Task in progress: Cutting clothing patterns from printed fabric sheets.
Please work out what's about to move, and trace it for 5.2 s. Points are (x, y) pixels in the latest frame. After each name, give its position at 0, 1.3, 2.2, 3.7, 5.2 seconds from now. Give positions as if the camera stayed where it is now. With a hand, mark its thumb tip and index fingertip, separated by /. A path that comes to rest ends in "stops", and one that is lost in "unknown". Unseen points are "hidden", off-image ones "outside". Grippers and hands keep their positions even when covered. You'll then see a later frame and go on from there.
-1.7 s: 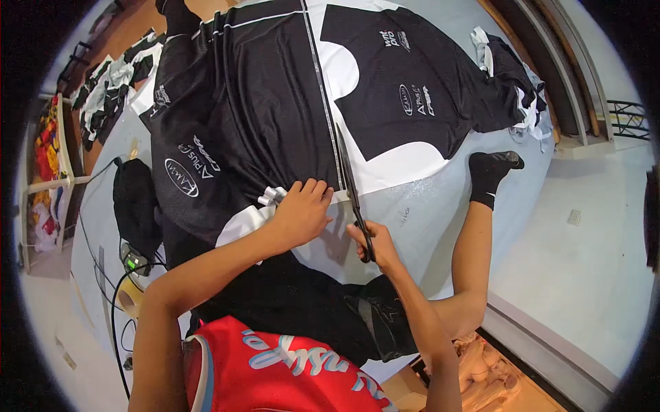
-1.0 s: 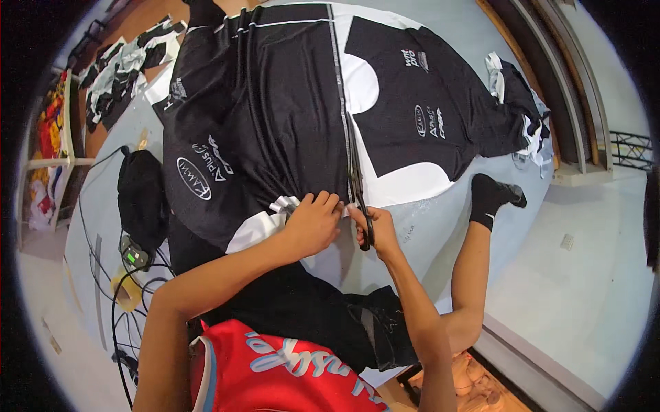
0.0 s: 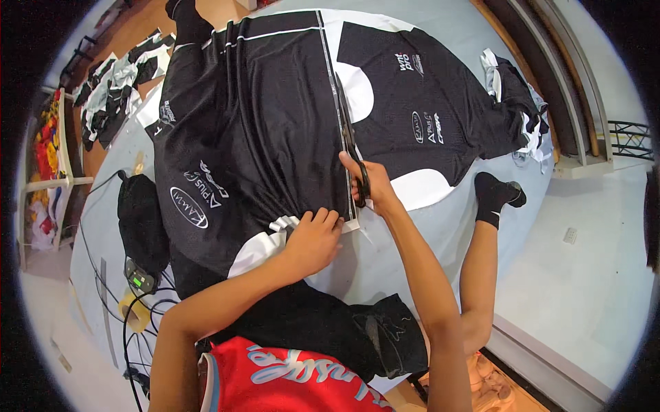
large black scissors: (352, 147) (343, 95) (341, 81) (349, 56) (322, 177)
black jersey panel with logos and white stripe: (258, 139) (256, 130) (254, 125) (243, 126) (102, 233)
left hand: (338, 247)/(341, 222) (332, 81)/(318, 56) (333, 88)/(318, 62) (336, 99)/(321, 71) (79, 249)/(79, 223)
right hand: (340, 157)/(353, 179) (337, 102)/(350, 129) (337, 92)/(352, 117) (342, 72)/(355, 92) (96, 220)/(100, 205)

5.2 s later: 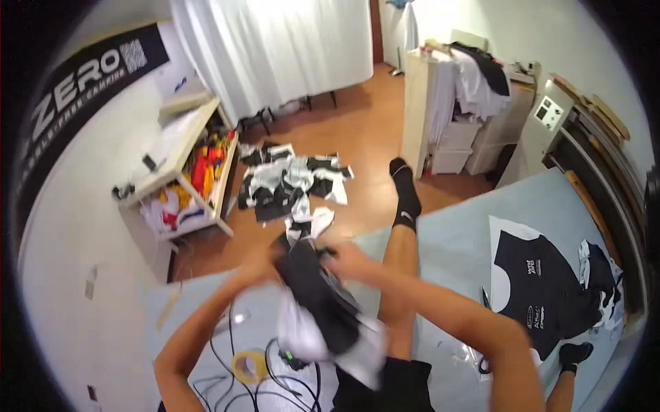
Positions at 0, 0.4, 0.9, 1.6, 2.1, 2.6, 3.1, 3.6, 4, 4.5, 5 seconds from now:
large black scissors: (485, 345) (485, 345) (494, 328) (457, 401) stops
black jersey front panel with logos and white neckline: (536, 288) (536, 288) (536, 288) (536, 288) (537, 303) (516, 304) (495, 328) (466, 326) (485, 332) (494, 327) (485, 319)
plain black jersey panel with white border: (586, 307) (586, 307) (586, 307) (586, 307) (586, 307) (586, 307) (576, 304) (550, 305) (550, 304) (540, 316) (540, 316)
left hand: (304, 305)/(310, 288) (386, 277)/(389, 263) (489, 297)/(495, 293) (435, 397)/(441, 388) (495, 262)/(486, 257) (453, 257)/(459, 238) (389, 242)/(391, 223) (511, 274)/(513, 262) (519, 265)/(513, 258) (512, 241)/(517, 221) (400, 287)/(413, 270)
right hand: (325, 298)/(319, 287) (417, 289)/(420, 278) (473, 358)/(488, 342) outside/(459, 408) (484, 350)/(498, 340) (451, 354)/(459, 343) (363, 401)/(357, 393) (521, 357)/(518, 363) (530, 367)/(530, 368) (494, 396)/(497, 395) (428, 375)/(441, 353)

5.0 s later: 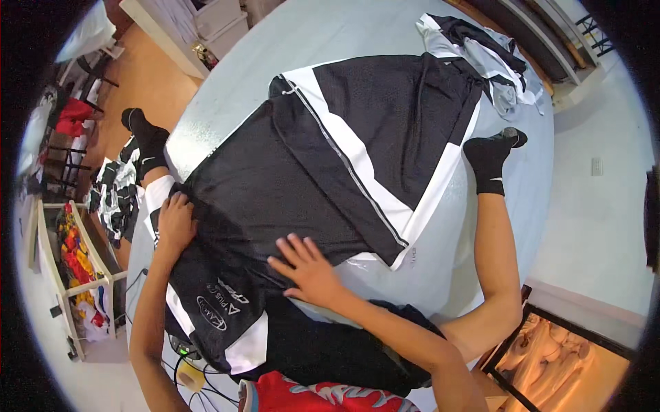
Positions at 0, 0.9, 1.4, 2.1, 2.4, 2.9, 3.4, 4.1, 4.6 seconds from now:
large black scissors: (339, 303) (339, 303) (339, 303) (339, 303) (339, 303) (339, 303) (339, 303) (360, 299) (428, 313)
black jersey front panel with logos and white neckline: (268, 206) (253, 247) (272, 231) (263, 222) (272, 229) (271, 224) (271, 225) (270, 226) (264, 223)
plain black jersey panel with white border: (392, 129) (355, 144) (376, 141) (373, 136) (377, 134) (376, 143) (380, 138) (384, 145) (384, 145)
left hand: (196, 223)/(193, 197) (258, 111)/(244, 100) (303, 88)/(298, 77) (293, 95)/(290, 90) (283, 73)/(288, 53) (318, 84)/(315, 81) (292, 104)/(276, 78) (293, 150)/(284, 126) (359, 279)/(371, 260)
right hand: (290, 287)/(278, 259) (403, 191)/(416, 193) (440, 213)/(445, 215) (418, 171)/(428, 158) (418, 157)/(439, 141) (422, 166)/(452, 156) (400, 219)/(408, 210) (394, 316)/(387, 299) (447, 347)/(447, 334)

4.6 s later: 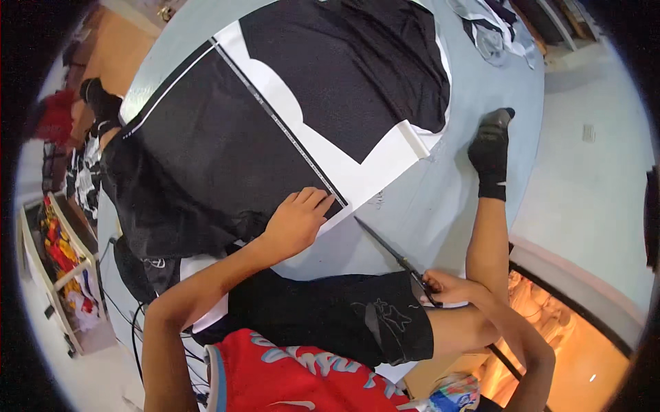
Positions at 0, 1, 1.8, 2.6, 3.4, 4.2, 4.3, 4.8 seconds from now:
large black scissors: (402, 262) (379, 239) (362, 216) (365, 220) (358, 208) (341, 194) (338, 191) (323, 171)
left hand: (321, 222)/(333, 200) (326, 226)/(342, 206) (328, 228)/(342, 208) (328, 226)/(340, 207) (317, 230)/(338, 216) stops
right hand: (424, 301)/(424, 286) (384, 273)/(401, 274) (374, 261)/(387, 260) (368, 260)/(385, 260) (364, 248)/(383, 250) (342, 222)/(363, 231) (341, 220)/(362, 229) (325, 192)/(345, 204)

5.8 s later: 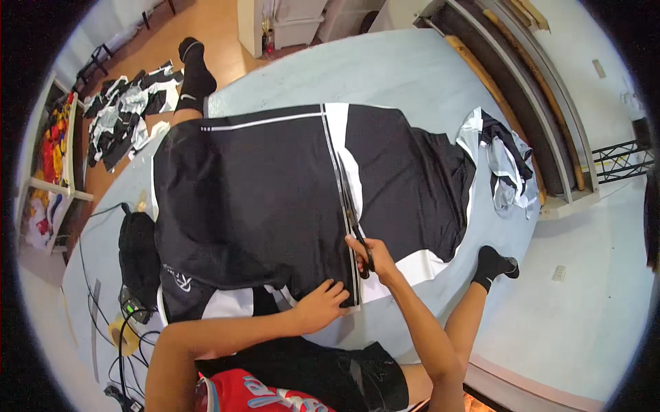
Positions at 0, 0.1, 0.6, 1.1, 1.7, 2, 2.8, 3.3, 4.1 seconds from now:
large black scissors: (353, 225) (350, 221) (347, 201) (345, 185) (343, 177) (342, 183) (363, 253) (352, 256) (346, 254)
black jersey front panel with logos and white neckline: (253, 211) (253, 208) (255, 207) (255, 210) (255, 215) (253, 221) (254, 244) (253, 246) (232, 244)
left hand: (338, 313)/(354, 306) (337, 313)/(349, 307) (336, 313)/(357, 306) (331, 319)/(350, 309) (332, 328)/(346, 318) (327, 337)/(345, 329) (280, 178)/(268, 169) (284, 156)/(275, 139) (288, 273)/(296, 246)
right hand: (346, 239)/(357, 255) (341, 237)/(355, 253) (338, 212)/(352, 231) (334, 191)/(348, 211) (333, 181)/(346, 204) (333, 186)/(346, 210) (356, 280)/(372, 290) (349, 285)/(359, 294) (344, 279)/(356, 290)

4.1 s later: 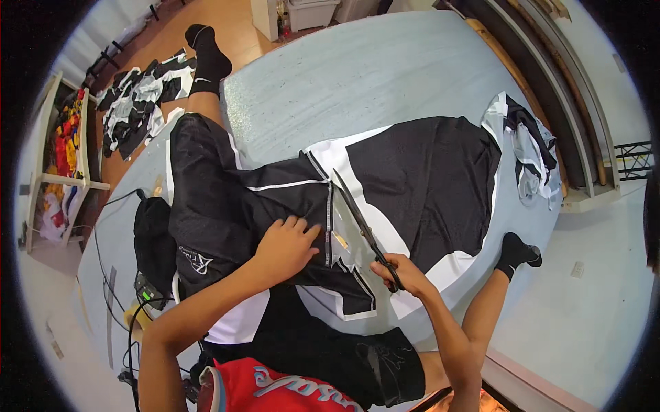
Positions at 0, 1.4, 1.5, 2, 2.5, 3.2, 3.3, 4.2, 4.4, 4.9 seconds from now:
large black scissors: (370, 238) (352, 210) (351, 210) (344, 201) (342, 198) (371, 244) (368, 245) (364, 258) stops
black jersey front panel with logos and white neckline: (253, 227) (249, 228) (247, 227) (244, 232) (246, 231) (224, 232) (219, 238) (184, 308) (51, 147) hidden
left hand: (310, 257)/(319, 229) (313, 221)/(320, 198) (315, 220)/(321, 198) (315, 224)/(321, 200) (316, 224)/(322, 200) (256, 281)/(258, 265) (268, 291)/(273, 281) (140, 301)/(149, 255) unknown
right hand: (368, 264)/(379, 275) (351, 233)/(364, 246) (350, 232)/(364, 246) (342, 221)/(358, 236) (336, 216)/(343, 233) (359, 287)/(385, 282) (362, 299)/(384, 281) (147, 283)/(142, 259) (65, 142)/(67, 105) (400, 261)/(402, 254)

